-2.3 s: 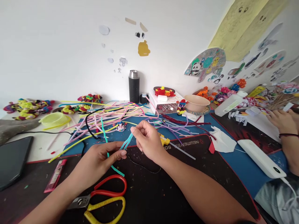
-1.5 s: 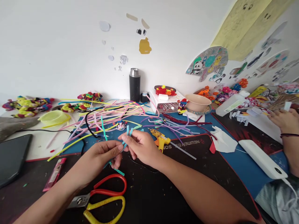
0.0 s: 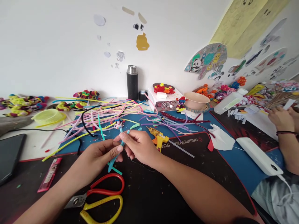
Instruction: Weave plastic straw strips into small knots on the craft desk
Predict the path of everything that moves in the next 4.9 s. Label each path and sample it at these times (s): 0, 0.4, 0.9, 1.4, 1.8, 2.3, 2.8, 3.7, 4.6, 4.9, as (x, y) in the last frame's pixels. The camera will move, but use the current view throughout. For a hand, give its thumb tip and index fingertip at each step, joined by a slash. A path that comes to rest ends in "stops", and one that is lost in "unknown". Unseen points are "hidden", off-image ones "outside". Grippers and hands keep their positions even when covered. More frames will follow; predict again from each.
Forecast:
light blue pipe cleaner: (117, 153) (118, 163) (117, 168) (115, 162) (112, 162) (114, 151) (112, 139) (111, 139) stops
left hand: (128, 147)/(125, 155) (128, 152)/(126, 162) (128, 152)/(126, 166) (124, 148)/(124, 160) (123, 148)/(124, 159) (117, 149)/(115, 151) (115, 135)/(111, 145) (112, 136)/(108, 141) (106, 135)/(106, 138) (107, 135)/(107, 136)
right hand: (118, 132)/(113, 142) (117, 135)/(114, 143) (116, 133)/(112, 146) (122, 127)/(121, 141) (123, 126)/(122, 140) (120, 127)/(115, 141) (109, 142)/(115, 148) (110, 145)/(114, 146) (112, 139)/(116, 148) (113, 141)/(116, 149)

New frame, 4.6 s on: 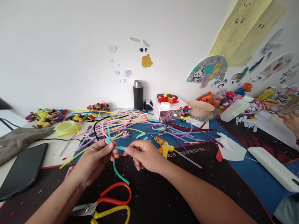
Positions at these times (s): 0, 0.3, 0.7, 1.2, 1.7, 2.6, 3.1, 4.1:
light blue pipe cleaner: (119, 148) (119, 149) (119, 146) (125, 157) (126, 159) (127, 159) (130, 154) (129, 152)
left hand: (116, 145)/(115, 147) (117, 144)/(117, 145) (112, 141)/(109, 141) (129, 156)/(121, 156) (130, 167)/(125, 168) (133, 165)/(127, 167) (137, 165)/(128, 176) (132, 163)/(124, 175)
right hand: (121, 148)/(124, 156) (121, 150)/(124, 158) (122, 147)/(126, 154) (124, 143)/(131, 147) (120, 151)/(131, 155) (119, 151)/(129, 156) (125, 146)/(134, 153) (120, 150)/(134, 156)

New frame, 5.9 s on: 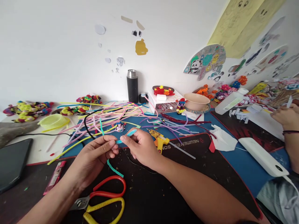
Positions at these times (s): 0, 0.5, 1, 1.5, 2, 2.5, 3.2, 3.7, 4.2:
light blue pipe cleaner: (121, 141) (116, 143) (113, 141) (115, 147) (115, 149) (113, 153) (115, 145) (119, 144) (121, 147)
left hand: (118, 143)/(116, 141) (116, 141)/(113, 140) (113, 138)/(107, 140) (116, 141)/(114, 143) (121, 151)/(115, 145) (117, 150)/(116, 146) (116, 145)/(112, 146) (120, 145)/(117, 151) (120, 149)/(113, 164)
right hand: (119, 137)/(127, 143) (111, 144)/(117, 145) (111, 144)/(115, 143) (112, 143)/(123, 149) (111, 147)/(120, 152) (107, 154)/(121, 158) (114, 141)/(121, 151) (119, 134)/(126, 149) (120, 136)/(129, 150)

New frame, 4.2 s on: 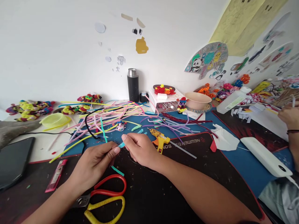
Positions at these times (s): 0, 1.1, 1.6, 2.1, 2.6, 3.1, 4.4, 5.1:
left hand: (120, 147)/(113, 162) (121, 150)/(120, 155) (122, 144)/(117, 158) (123, 145)/(115, 162) (121, 149)/(114, 161) (122, 142)/(111, 161) (127, 145)/(118, 160) (123, 146)/(121, 152)
right hand: (121, 135)/(130, 149) (121, 136)/(133, 149) (117, 137)/(125, 151) (118, 134)/(128, 149) (120, 135)/(131, 150) (119, 135)/(128, 151) (115, 141)/(124, 154) (121, 132)/(131, 148)

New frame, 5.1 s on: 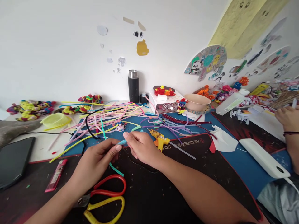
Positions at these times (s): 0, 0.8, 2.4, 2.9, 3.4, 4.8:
light blue pipe cleaner: (122, 142) (122, 142) (126, 138) (132, 136) (137, 135) (137, 135)
teal green pipe cleaner: (105, 138) (105, 138) (105, 138) (105, 138) (105, 138) (96, 145)
left hand: (123, 146)/(121, 152) (123, 142)/(116, 154) (126, 140)/(123, 143) (137, 131)/(134, 133) unknown
right hand: (121, 133)/(131, 148) (122, 131)/(132, 147) (144, 110)/(147, 128) (149, 105)/(150, 124) (146, 108)/(148, 127) (127, 127)/(133, 144)

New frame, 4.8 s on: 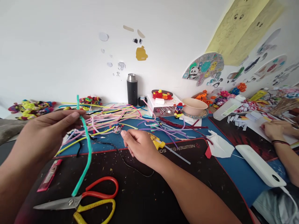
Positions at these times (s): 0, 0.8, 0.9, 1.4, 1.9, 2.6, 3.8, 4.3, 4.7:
teal green pipe cleaner: (89, 146) (114, 139) (114, 140) (108, 139) (107, 152) (108, 156) (110, 161) (115, 161) (113, 166)
left hand: (83, 115)/(83, 113) (105, 131)/(109, 130) (105, 131)/(109, 131) (102, 130)/(101, 128) (107, 135)/(110, 138) (117, 149)/(114, 157) (122, 159)/(116, 167) (121, 154)/(119, 158) (115, 144)/(115, 145)
right hand: (121, 130)/(127, 146) (113, 143)/(112, 139) (114, 144)/(112, 141) (115, 140)/(115, 141) (109, 143)/(121, 151) (100, 165)/(112, 170) (111, 139)/(121, 146) (110, 141)/(120, 148) (105, 149)/(116, 155)

